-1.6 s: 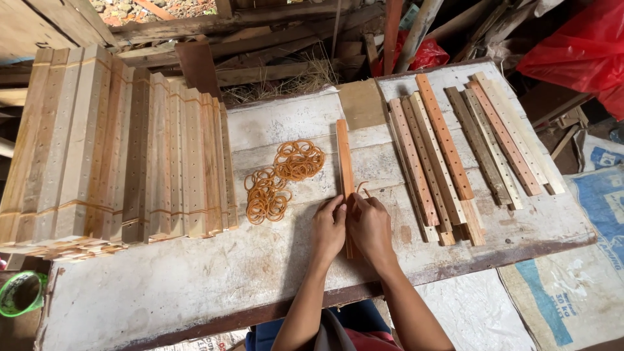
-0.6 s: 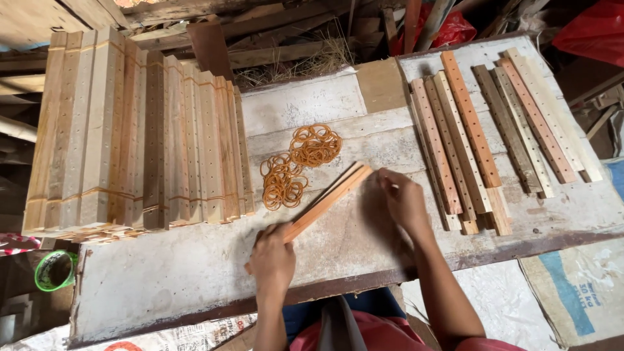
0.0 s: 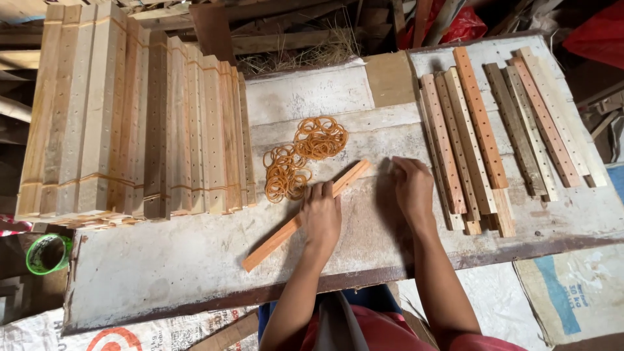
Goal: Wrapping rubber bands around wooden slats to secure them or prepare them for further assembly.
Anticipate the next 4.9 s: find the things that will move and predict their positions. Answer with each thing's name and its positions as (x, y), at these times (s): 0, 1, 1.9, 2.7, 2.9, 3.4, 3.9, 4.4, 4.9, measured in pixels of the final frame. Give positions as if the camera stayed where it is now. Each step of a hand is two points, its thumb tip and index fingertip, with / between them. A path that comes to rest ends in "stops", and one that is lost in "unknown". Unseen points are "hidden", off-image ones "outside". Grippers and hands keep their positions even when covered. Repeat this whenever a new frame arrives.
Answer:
orange wooden slat bundle: (305, 215) (309, 219) (301, 228) (301, 230) (300, 231) (294, 221) (301, 233) (303, 239) (305, 240)
orange rubber band: hidden hidden (326, 143) (377, 166) (366, 191) (340, 189) (355, 204) (364, 214) (362, 216)
left hand: (337, 202)/(330, 186) (348, 204)/(340, 192) (348, 200)/(332, 208) (348, 203)/(333, 211) (346, 203)/(331, 211) (330, 186)/(322, 209) (345, 207)/(332, 221) (350, 215)/(335, 228) (350, 216)/(337, 225)
right hand: (397, 171)/(393, 160) (371, 175)/(372, 164) (326, 146)/(332, 147) (370, 170)/(365, 145) (366, 205)/(358, 154) (379, 229)/(363, 251) (381, 187)/(361, 182) (369, 211)/(362, 203) (360, 232)/(348, 214)

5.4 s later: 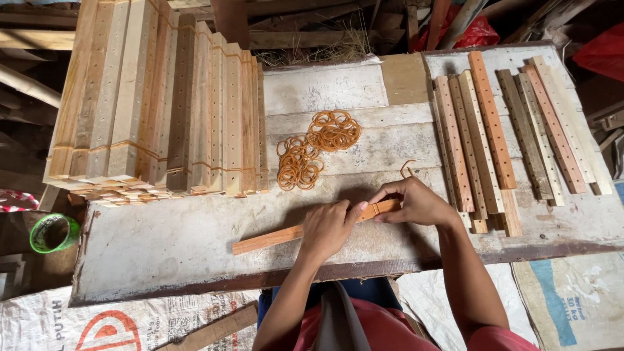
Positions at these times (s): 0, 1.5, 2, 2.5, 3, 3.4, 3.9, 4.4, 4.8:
orange wooden slat bundle: (317, 226) (379, 232) (348, 193) (318, 205) (310, 206) (302, 209) (303, 208) (303, 205) (309, 205)
orange rubber band: (375, 209) (388, 305) (291, 227) (264, 229) (255, 231) (248, 235) (249, 234) stops
orange rubber band: hidden hidden hidden hidden hidden (338, 147) (348, 144) (400, 160) (365, 174)
left hand: (362, 207)/(349, 222) (423, 291)/(414, 272) (350, 204)/(346, 187) (379, 198)/(369, 175) (369, 195)/(362, 185) (357, 192)/(350, 184) (357, 193)/(352, 184) (359, 186)/(351, 172) (367, 191)/(359, 181)
right hand: (373, 226)/(366, 208) (368, 207)/(364, 204) (370, 180)/(373, 176) (391, 166)/(387, 161) (382, 165)/(377, 164) (341, 155)/(338, 150) (350, 148)/(349, 143) (405, 150)/(396, 143) (361, 183)/(364, 153)

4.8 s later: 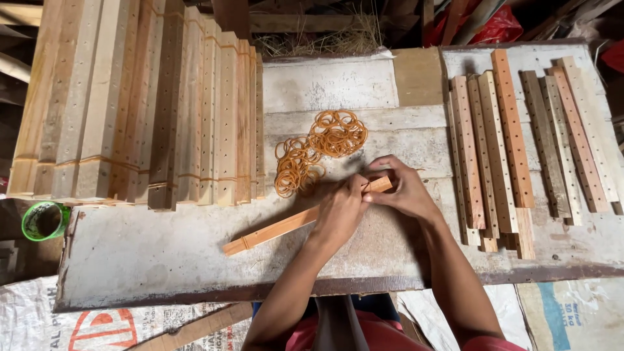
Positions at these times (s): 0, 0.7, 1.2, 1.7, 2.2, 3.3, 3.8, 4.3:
orange wooden slat bundle: (308, 216) (301, 213) (306, 240) (310, 241) (330, 226) (354, 212) (364, 191) (198, 102)
orange rubber band: (244, 243) (240, 250) (242, 260) (241, 259) (259, 236) (332, 143) (364, 126) (165, 15)
orange rubber band: (371, 187) (360, 178) (378, 220) (376, 227) (397, 222) (377, 282) (364, 254) (205, 182)
left hand: (371, 204)/(363, 192) (366, 196)/(355, 178) (377, 239)/(369, 218) (371, 249)/(364, 223) (330, 240)/(335, 226) (355, 183)/(320, 149) (363, 226)/(355, 192) (191, 155)/(198, 154)
right hand: (365, 196)/(370, 164) (425, 243)/(402, 268) (374, 217)/(377, 207) (373, 247)/(368, 223) (388, 233)/(386, 215) (369, 275)/(363, 251) (358, 242)/(356, 220) (179, 195)/(199, 155)

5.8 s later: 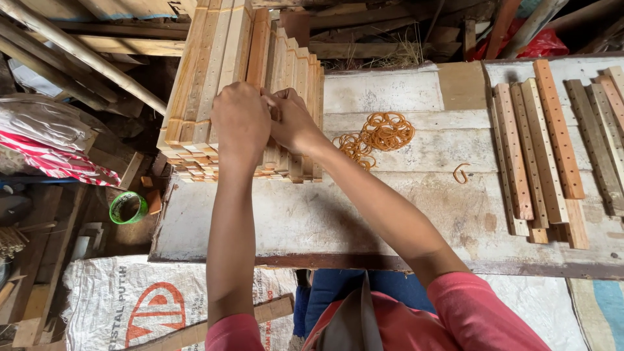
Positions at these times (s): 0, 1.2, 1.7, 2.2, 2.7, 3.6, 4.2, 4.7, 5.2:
orange wooden slat bundle: (255, 73) (248, 87) stops
pink drilled wooden slat: (514, 150) (515, 145) (507, 154) (438, 180) (431, 182) (428, 180) (387, 196) (370, 207) (369, 207)
pale drilled wooden slat: (505, 168) (505, 168) (505, 168) (504, 165) (477, 171) (427, 177) (382, 195) (367, 204) (365, 205)
left hand: (262, 104)/(249, 107) (511, 201)/(501, 187) (495, 194)/(485, 184) (433, 206)/(420, 189) (424, 210)/(414, 192) (425, 200)/(414, 187) (355, 219)/(355, 206) (415, 200)/(407, 180) (412, 198)/(407, 185)
right hand: (266, 122)/(264, 104) (507, 208)/(517, 196) (493, 203)/(506, 200) (491, 202)/(500, 199) (466, 200)/(476, 181) (434, 220)/(444, 182) (454, 188)/(450, 177) (448, 180)/(440, 167) (447, 184)/(438, 170)

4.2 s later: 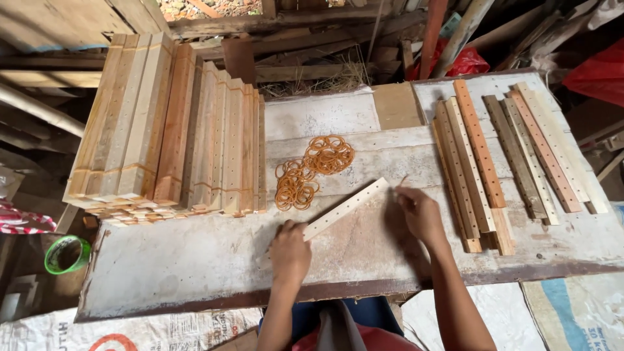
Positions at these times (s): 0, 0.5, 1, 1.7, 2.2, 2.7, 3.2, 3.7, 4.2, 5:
pink drilled wooden slat: (331, 219) (317, 231) (316, 232) (302, 241) (302, 240) (300, 242) (303, 239) (298, 237) (306, 254) (357, 265)
pale drilled wooden slat: (330, 216) (316, 227) (315, 227) (300, 238) (299, 235) (298, 237) (302, 235) (296, 234) (303, 250) (355, 262)
orange rubber band: hidden hidden hidden (331, 169) (350, 171) (369, 174) (361, 209) (354, 199) (364, 229) (429, 288)
left hand: (305, 244)/(305, 230) (361, 219)/(352, 200) (359, 216)/(354, 203) (352, 223)/(346, 210) (350, 224)/(344, 212) (349, 224)/(343, 212) (350, 220)/(343, 205) (349, 214)/(338, 199) (362, 242)/(355, 227) (409, 287)/(415, 283)
right hand: (396, 203)/(392, 193) (389, 196)/(382, 184) (390, 199)/(381, 187) (333, 176)/(330, 170) (354, 165)/(345, 154) (371, 172)/(361, 156) (357, 231)/(353, 187) (392, 222)/(374, 209) (359, 226)/(360, 223) (391, 248)/(400, 271)

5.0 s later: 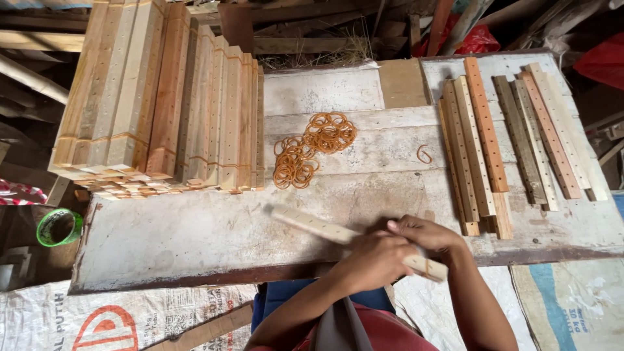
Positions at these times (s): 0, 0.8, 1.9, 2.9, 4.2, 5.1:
pink drilled wooden slat: (356, 244) (363, 189) (311, 214) (306, 216) (306, 215) (314, 234)
pale drilled wooden slat: (356, 241) (362, 186) (310, 211) (305, 213) (305, 212) (313, 232)
orange rubber band: (428, 267) (306, 223) (250, 234) (246, 236) (240, 239) (243, 245)
orange rubber band: hidden hidden hidden (325, 137) (359, 189) (376, 218)
left hand: (409, 267)/(414, 262) (356, 214)/(346, 182) (361, 205)/(360, 187) (356, 203)/(349, 190) (355, 200)/(347, 182) (365, 229)/(363, 212)
right hand: (391, 228)/(399, 251) (361, 187)/(366, 187) (383, 177)/(382, 178) (329, 144)/(328, 142) (364, 238)/(367, 226) (383, 203)/(376, 201)

